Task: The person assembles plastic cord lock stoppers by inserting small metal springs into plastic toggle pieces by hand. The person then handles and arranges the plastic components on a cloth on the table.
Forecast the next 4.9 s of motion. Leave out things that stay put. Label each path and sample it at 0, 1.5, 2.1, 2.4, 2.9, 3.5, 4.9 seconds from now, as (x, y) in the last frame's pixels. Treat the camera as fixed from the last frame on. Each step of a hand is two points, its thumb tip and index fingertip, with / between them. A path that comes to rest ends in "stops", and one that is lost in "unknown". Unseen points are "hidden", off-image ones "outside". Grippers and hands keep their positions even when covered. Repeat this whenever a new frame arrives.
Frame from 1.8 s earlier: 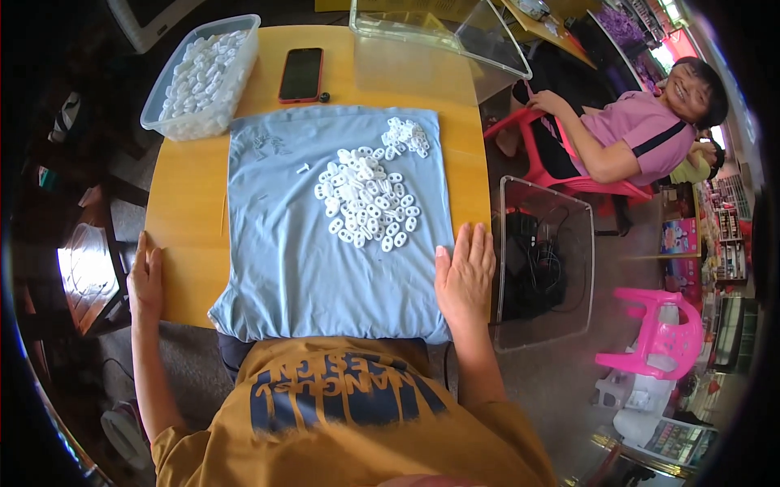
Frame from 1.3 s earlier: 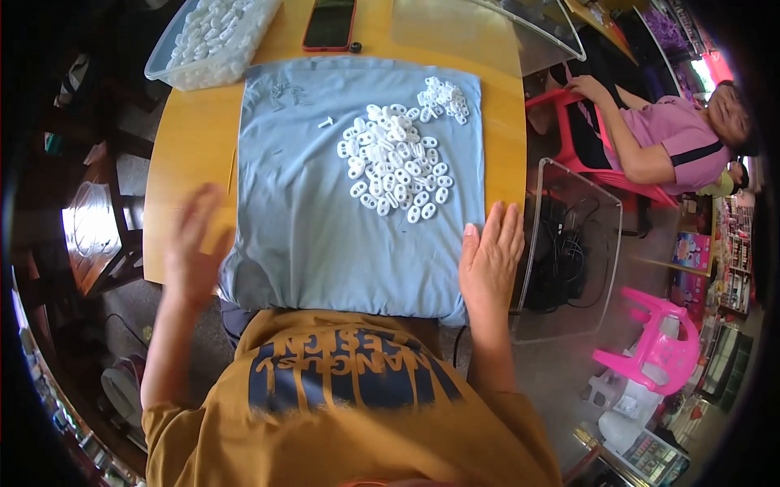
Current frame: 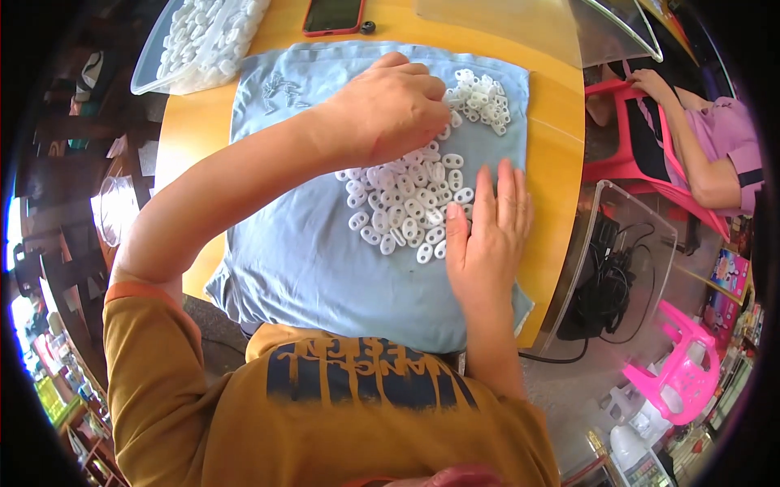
left hand: (432, 126)/(442, 119) (410, 136)/(413, 123) (358, 237)/(364, 223) (362, 232)/(368, 218) (380, 292)/(386, 277) (381, 297)/(386, 283) (330, 234)/(340, 220)
right hand: (458, 207)/(489, 172) (470, 206)/(476, 194) (462, 223)/(479, 196) (407, 209)/(417, 171) (321, 116)/(324, 106) (330, 107)/(324, 101) (322, 105)/(324, 79)

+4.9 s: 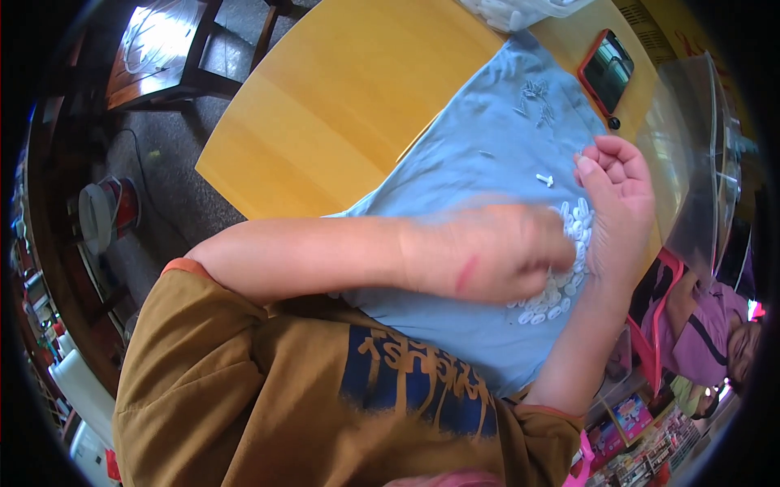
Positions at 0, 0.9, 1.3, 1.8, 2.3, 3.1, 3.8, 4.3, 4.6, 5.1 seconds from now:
white plastic two-hole plunger: hidden hidden (573, 200) (575, 204) (577, 208) (574, 228) (568, 236) (562, 234) (558, 234) (555, 234)
small metal spring: hidden hidden hidden hidden hidden (584, 239) (573, 235) (568, 235) stops
left hand: (530, 269)/(549, 266) (574, 193)/(566, 198) (565, 191)/(557, 200) (539, 272)/(532, 273) (569, 218)/(563, 220) (570, 220)/(584, 201) (563, 233)/(569, 222) (552, 243)/(560, 232) (554, 229)/(559, 214) (551, 229)/(557, 225)
right hand: (588, 161)/(597, 139) (587, 208)/(595, 175) (583, 202)/(602, 179) (557, 146)/(565, 134) (586, 225)/(587, 207) (591, 252)/(586, 231) (576, 245)/(575, 236) (564, 244)/(560, 243) (563, 246)/(564, 235) (568, 242)/(564, 231)

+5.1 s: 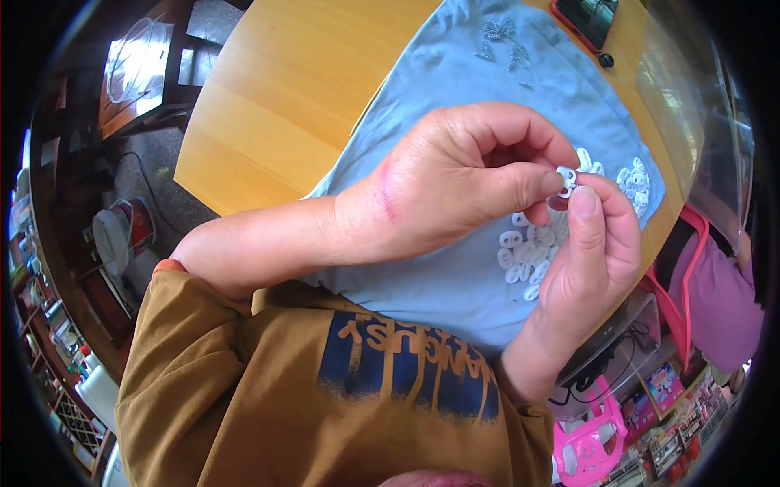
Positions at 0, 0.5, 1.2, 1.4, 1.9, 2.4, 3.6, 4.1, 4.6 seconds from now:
white plastic two-hole plunger: (565, 183) (548, 144) (525, 109) (528, 117) (553, 152) (566, 198) (558, 205) (559, 206) (571, 213)
small metal spring: (576, 185) (566, 147) (543, 104) (544, 114) (572, 154) (583, 203) (573, 211) hidden hidden
white oval cord lock housing: hidden hidden hidden hidden (602, 229) (603, 221) (586, 213) (575, 204) (584, 210)
left hand: (559, 177)/(567, 173) (540, 146)/(548, 128) (517, 102)/(524, 98) (519, 108)/(528, 106) (546, 145)/(553, 136) (556, 193)/(570, 182) (555, 197)/(557, 196) (554, 201)/(560, 195) (564, 212)/(584, 195)
right hand: (583, 194)/(577, 181) (599, 204)/(600, 182) (557, 232)/(567, 210) (560, 233)/(570, 214) (597, 229)/(608, 212) (622, 237)/(603, 197) (596, 224)/(597, 187) (568, 223)/(587, 184) (566, 226)/(594, 177)

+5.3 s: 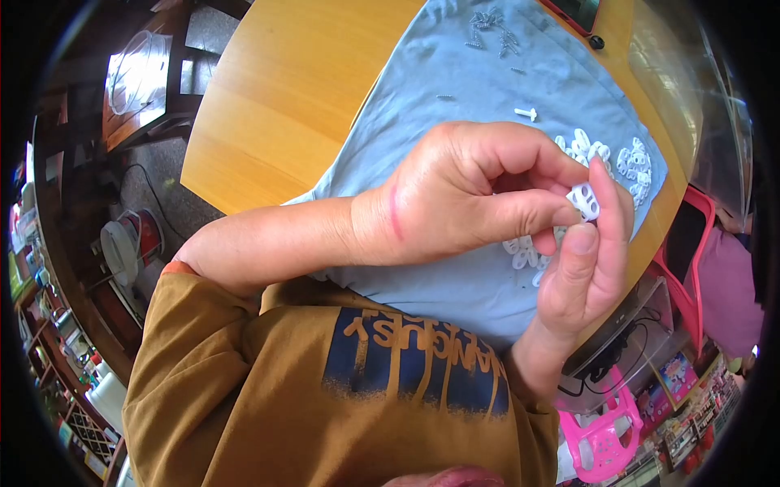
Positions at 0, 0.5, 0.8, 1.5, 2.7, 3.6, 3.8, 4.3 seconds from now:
right hand: (586, 222)/(592, 160) (583, 225)/(583, 170) (577, 219)/(585, 163) (668, 227)/(680, 193) (651, 216)/(655, 182) (603, 181)/(603, 161) (560, 119)/(567, 104) (530, 77)/(536, 69)

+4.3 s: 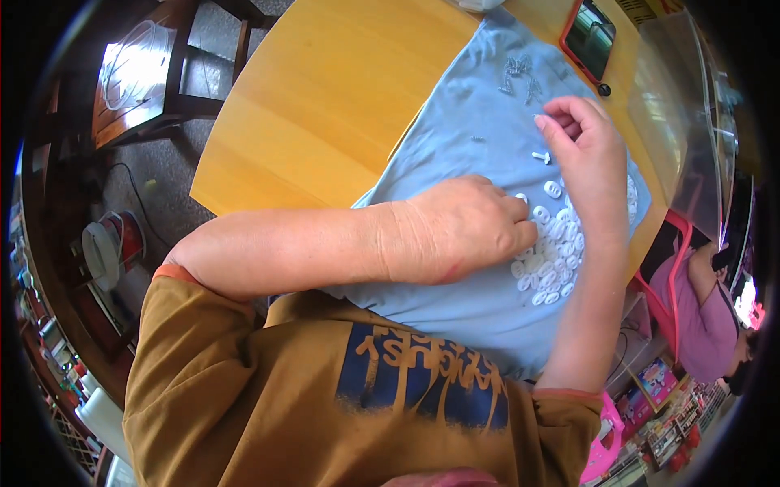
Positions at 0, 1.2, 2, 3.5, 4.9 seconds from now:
left hand: (496, 249)/(506, 237) (495, 252)/(506, 237) (517, 229)/(538, 222) (599, 214)/(602, 209) (558, 270)/(565, 258)
right hand: (548, 122)/(553, 114) (570, 131)/(572, 121) (553, 262)/(555, 248) (544, 286)/(560, 277) (564, 282)/(580, 275)

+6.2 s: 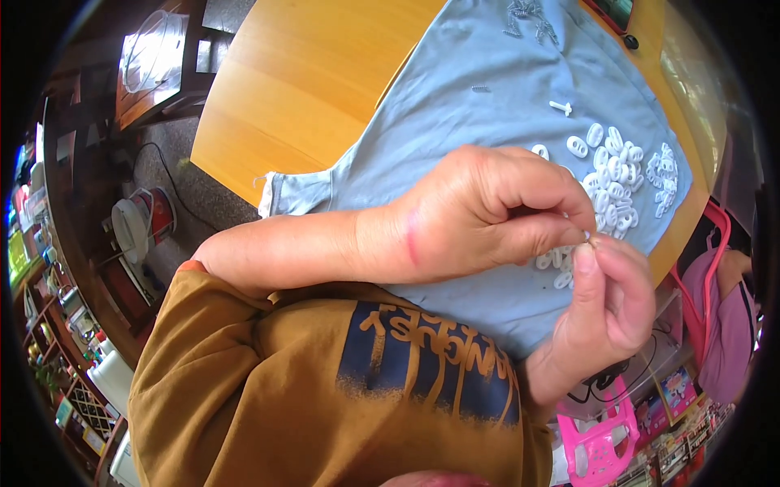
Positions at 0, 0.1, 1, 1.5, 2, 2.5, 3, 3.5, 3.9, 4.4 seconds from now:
white plastic two-hole plunger: (586, 235) (586, 235) (583, 237) (583, 239) (572, 210) (550, 137) (556, 165) (574, 192) (578, 191) (579, 197)
small metal spring: (591, 242) (593, 246) hidden hidden (580, 221) (567, 145) (573, 168) (587, 189) hidden hidden
white oval cord lock housing: hidden hidden hidden hidden hidden hidden (612, 170) (607, 185) (598, 190) (598, 194)
left hand: (563, 243)/(580, 230) (564, 245)/(581, 237) (563, 237)/(577, 227) (562, 240)/(571, 230) (560, 211)/(565, 200) (538, 129)/(543, 119) (539, 152)/(565, 136) (556, 191)/(586, 167) (560, 193)/(587, 168) (559, 204)/(585, 160)
right hand: (575, 253)/(601, 249) (577, 253)/(601, 250) (568, 257)/(597, 247) (579, 253)/(590, 238) (589, 217)/(582, 208) (583, 158)/(589, 140) (607, 184)/(616, 146) (619, 207)/(607, 158) (599, 211)/(607, 170) (599, 223)/(608, 170)

